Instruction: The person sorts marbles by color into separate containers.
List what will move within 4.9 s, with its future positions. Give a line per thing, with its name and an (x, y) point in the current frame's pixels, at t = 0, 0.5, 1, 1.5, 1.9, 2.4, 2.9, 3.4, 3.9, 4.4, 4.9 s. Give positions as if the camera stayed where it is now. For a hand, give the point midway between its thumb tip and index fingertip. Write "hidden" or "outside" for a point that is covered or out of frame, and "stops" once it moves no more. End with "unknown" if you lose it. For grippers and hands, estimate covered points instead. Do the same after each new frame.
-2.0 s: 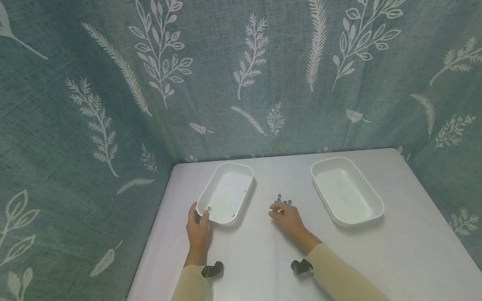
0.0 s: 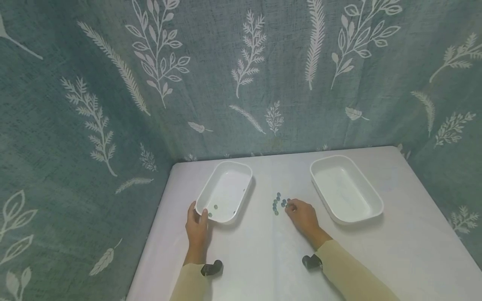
green glass marble: (287, 208) (286, 207) (279, 208) (265, 209) (254, 210) (246, 211) (241, 209) (235, 209) (233, 209) (227, 217) hidden
right hand: (281, 205) (280, 203) (271, 206) (258, 207) (248, 210) (238, 209) (234, 207) (229, 207) stops

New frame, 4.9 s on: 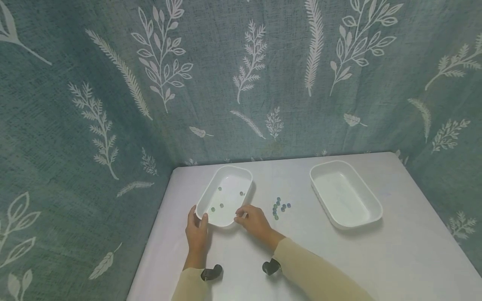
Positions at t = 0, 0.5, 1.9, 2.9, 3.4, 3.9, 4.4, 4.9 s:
green glass marble: (276, 217) (276, 217) (276, 217) (277, 217) (277, 216) (275, 211) (269, 204) (261, 202)
right hand: (230, 215) (247, 209) (271, 215) (269, 216) (270, 215) (269, 209) (262, 202) (254, 200)

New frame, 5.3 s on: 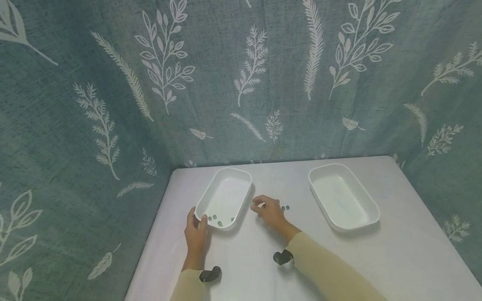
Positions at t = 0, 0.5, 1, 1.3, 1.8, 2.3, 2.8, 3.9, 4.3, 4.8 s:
green glass marble: (252, 205) (245, 207) (236, 212) (235, 213) (235, 214) (234, 186) stops
right hand: (246, 203) (238, 207) (230, 212) (228, 214) (227, 216) (228, 217) (228, 217) (261, 209) (268, 206) (268, 206)

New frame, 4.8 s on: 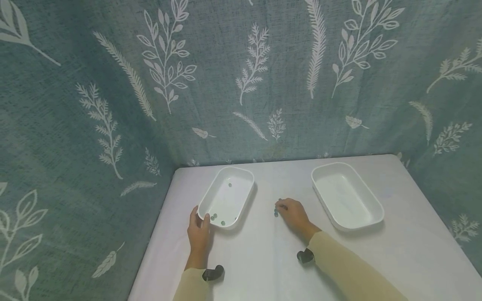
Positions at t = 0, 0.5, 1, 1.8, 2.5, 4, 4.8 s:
green glass marble: (276, 208) (276, 208) (276, 208) (278, 206) (280, 208) (256, 210) (247, 214)
right hand: (270, 205) (270, 205) (270, 206) (271, 203) (272, 204) (249, 208) (238, 212)

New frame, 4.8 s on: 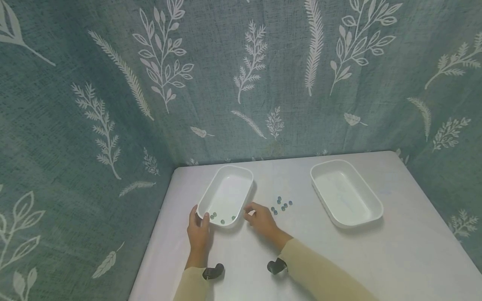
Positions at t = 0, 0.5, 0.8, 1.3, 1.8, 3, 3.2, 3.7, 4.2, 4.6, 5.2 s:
green glass marble: (246, 212) (241, 213) (239, 214) (237, 214) (236, 214) (235, 215) (228, 221) hidden hidden hidden hidden
right hand: (237, 211) (234, 212) (232, 213) (230, 213) (229, 213) (229, 214) (229, 214) (230, 214) (231, 214) (240, 211) (279, 204)

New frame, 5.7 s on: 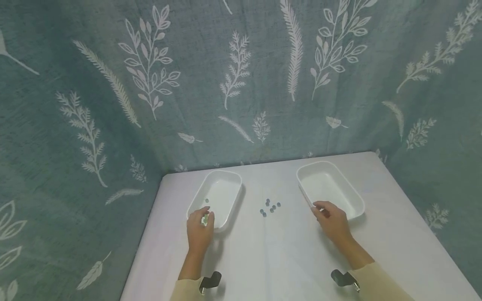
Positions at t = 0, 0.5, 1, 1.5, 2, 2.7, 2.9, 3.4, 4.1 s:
blue glass marble: (261, 211) (261, 211) (261, 211) (261, 211) (262, 211) (261, 212) (261, 211) (263, 209) (279, 207)
left hand: (205, 210) (235, 213) (255, 217) (255, 209) (255, 209) (257, 209) (257, 209) (259, 208) (274, 205)
right hand: (306, 206) (344, 208) (355, 210) stops

